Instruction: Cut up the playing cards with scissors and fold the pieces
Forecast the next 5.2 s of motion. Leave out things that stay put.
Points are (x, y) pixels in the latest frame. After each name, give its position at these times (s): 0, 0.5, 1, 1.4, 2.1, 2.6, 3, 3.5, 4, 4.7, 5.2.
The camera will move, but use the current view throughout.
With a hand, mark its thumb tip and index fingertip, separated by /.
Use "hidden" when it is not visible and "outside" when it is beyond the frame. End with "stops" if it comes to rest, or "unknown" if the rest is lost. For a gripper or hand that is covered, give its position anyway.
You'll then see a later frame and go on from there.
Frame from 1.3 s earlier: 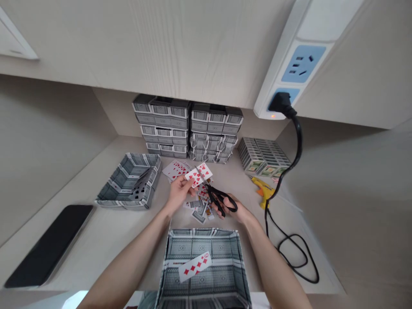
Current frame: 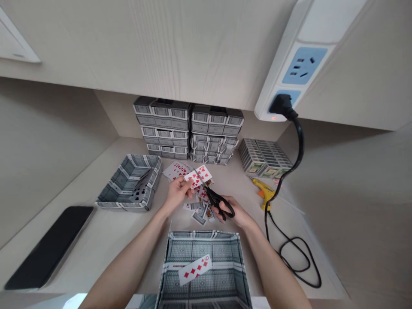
black-handled scissors: (213, 197) (212, 197) (212, 197) (211, 197) (215, 188) (216, 192) (216, 194) (215, 189) stops
red hearts playing card: (198, 177) (197, 177) (196, 177) (196, 177) (197, 180) (201, 183) (208, 193) (207, 194) (208, 196) stops
left hand: (195, 181)/(192, 185) (194, 181)/(191, 185) (194, 180)/(191, 184) (193, 180)/(191, 184) (196, 182)/(193, 187) (203, 187)/(199, 189) (210, 199)/(206, 196) (208, 204)/(208, 191) (209, 198)/(208, 196) (209, 201)/(208, 196) (210, 201)/(208, 199)
right hand: (220, 203)/(211, 205) (216, 203)/(214, 208) (213, 203)/(214, 209) (213, 204)/(213, 210) (220, 199)/(218, 186) (219, 201)/(217, 187) (210, 204)/(211, 186) (210, 203)/(209, 191) (210, 201)/(208, 197) (210, 203)/(207, 199) (208, 206)/(207, 200)

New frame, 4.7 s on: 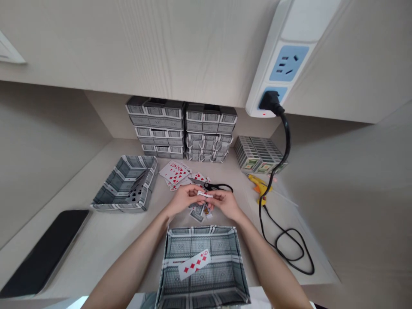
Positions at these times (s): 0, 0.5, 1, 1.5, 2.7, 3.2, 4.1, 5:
left hand: (206, 198)/(205, 194) (207, 199)/(204, 197) (207, 202)/(205, 197) (207, 200)/(205, 197) (205, 198)/(202, 204) (205, 198)/(202, 203) (204, 189)/(201, 199) (201, 189)/(202, 196)
right hand: (206, 201)/(203, 197) (205, 203)/(203, 198) (210, 201)/(203, 197) (207, 201)/(203, 199) (204, 202)/(206, 206) (205, 202)/(207, 207) (210, 193)/(205, 200) (211, 194)/(205, 199)

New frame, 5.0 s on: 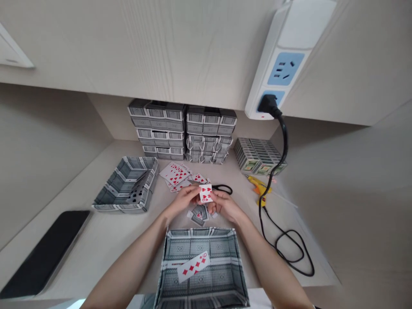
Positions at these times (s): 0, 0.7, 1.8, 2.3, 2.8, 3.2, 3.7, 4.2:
black-handled scissors: (216, 187) (214, 191) (223, 183) (217, 187) (211, 195) stops
red hearts playing card: (205, 193) (196, 182) (187, 174) (186, 173) (183, 174) (189, 178) stops
left hand: (202, 190)/(202, 197) (197, 185)/(195, 189) (185, 177)/(186, 182) (184, 176)/(185, 183) (181, 175)/(182, 180) (190, 178)/(189, 184) stops
right hand: (211, 194)/(205, 199) (217, 195)/(217, 190) (233, 189)/(224, 181) (227, 195)/(214, 192) (222, 203)/(207, 200) stops

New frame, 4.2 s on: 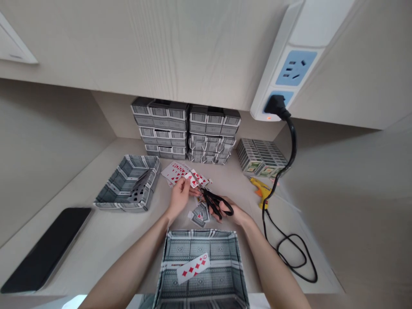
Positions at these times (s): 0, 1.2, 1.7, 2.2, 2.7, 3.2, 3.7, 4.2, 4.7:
black-handled scissors: (210, 198) (208, 198) (207, 198) (208, 197) (208, 198) (218, 184) stops
left hand: (192, 179)/(191, 185) (190, 178)/(190, 184) (190, 178)/(190, 184) (190, 178)/(190, 184) (191, 178)/(190, 185) (192, 186)/(187, 194) (205, 198)/(208, 188) (203, 194)/(207, 187) (203, 194)/(204, 192)
right hand: (221, 205)/(207, 203) (213, 205)/(208, 210) (211, 207)/(210, 211) (209, 207)/(208, 208) (207, 206)/(207, 208) (220, 194)/(220, 183) (221, 195)/(220, 185) (221, 195)/(221, 185) (221, 193)/(221, 189)

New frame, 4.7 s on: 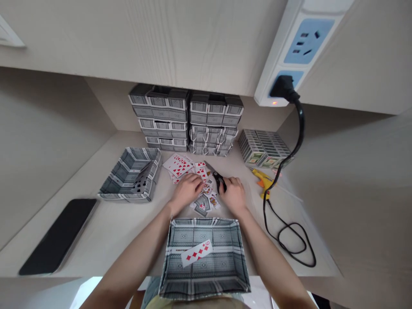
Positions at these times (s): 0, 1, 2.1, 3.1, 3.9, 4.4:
right hand: (222, 184)/(223, 180) (206, 189)/(210, 175) (206, 192)/(205, 188) (206, 192)/(202, 196) (211, 184)/(209, 186) (210, 187)/(209, 184)

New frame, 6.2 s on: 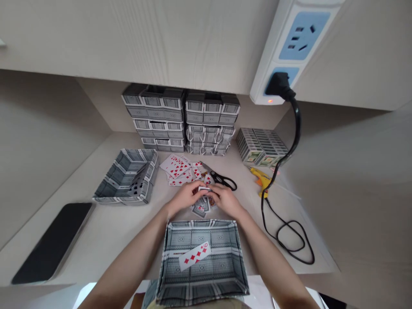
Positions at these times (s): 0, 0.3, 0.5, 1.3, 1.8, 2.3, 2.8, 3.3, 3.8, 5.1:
half piece of a red hearts card: (205, 189) (205, 188) (206, 189) (204, 193) (206, 193) (206, 193) (206, 189) (207, 182) (205, 185) (192, 173)
left hand: (207, 192)/(208, 191) (206, 190)/(206, 194) (205, 189)/(204, 195) (206, 189)/(203, 198) (208, 193)/(203, 201) (208, 191)/(202, 201) (207, 185)/(203, 195) (204, 183)/(202, 187) (202, 181)/(205, 182) (193, 173)/(193, 177)
right hand: (208, 194)/(202, 190) (210, 192)/(203, 188) (208, 193)/(203, 190) (203, 198)/(206, 203) (205, 199)/(206, 202) (205, 198)/(204, 201) (207, 192)/(205, 199) (207, 191)/(203, 193) (210, 186)/(207, 189) (226, 177)/(231, 175)

